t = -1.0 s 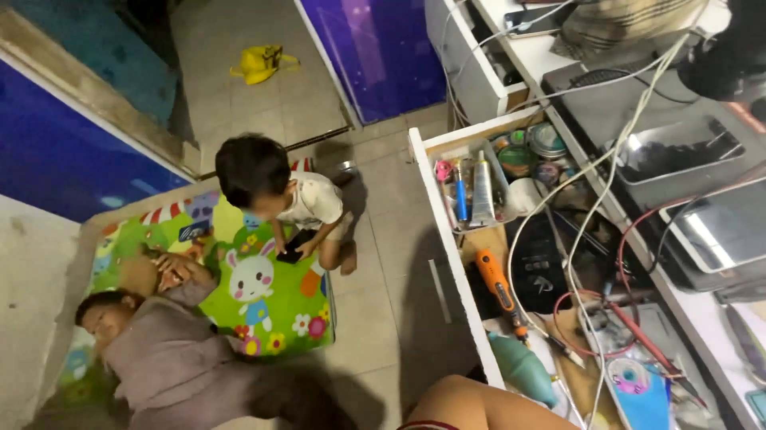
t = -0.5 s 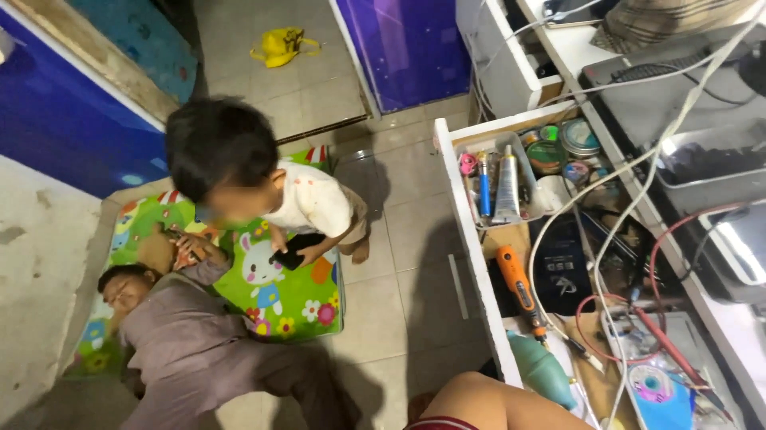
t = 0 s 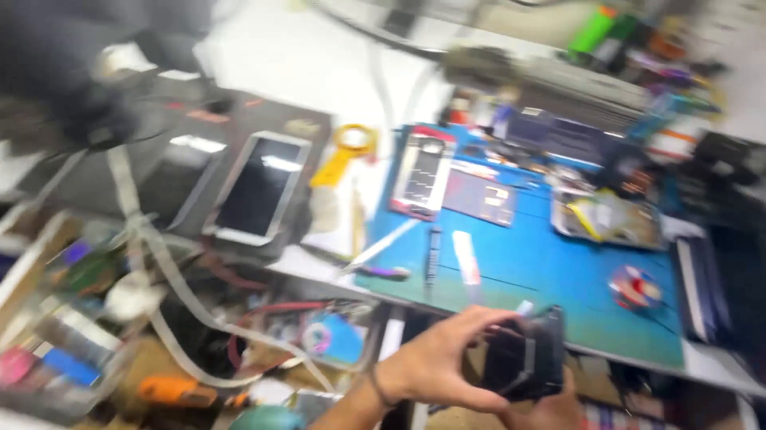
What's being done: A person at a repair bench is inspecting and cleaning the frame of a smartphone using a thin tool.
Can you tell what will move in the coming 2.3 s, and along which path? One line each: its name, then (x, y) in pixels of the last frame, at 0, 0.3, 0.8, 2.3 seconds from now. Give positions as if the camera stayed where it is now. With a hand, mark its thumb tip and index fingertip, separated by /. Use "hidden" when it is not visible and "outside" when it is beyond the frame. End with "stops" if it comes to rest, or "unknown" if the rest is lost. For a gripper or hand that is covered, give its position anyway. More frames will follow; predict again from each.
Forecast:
black smartphone with loose screen: (530, 355) (547, 380) (563, 362) (615, 359)
left hand: (504, 411)/(521, 321) (530, 410)/(553, 328) (547, 389)/(581, 317) (567, 363)/(577, 299)
right hand: (490, 403)/(516, 362) (503, 406)/(541, 332) (513, 388)/(569, 326) (577, 396)/(576, 341)

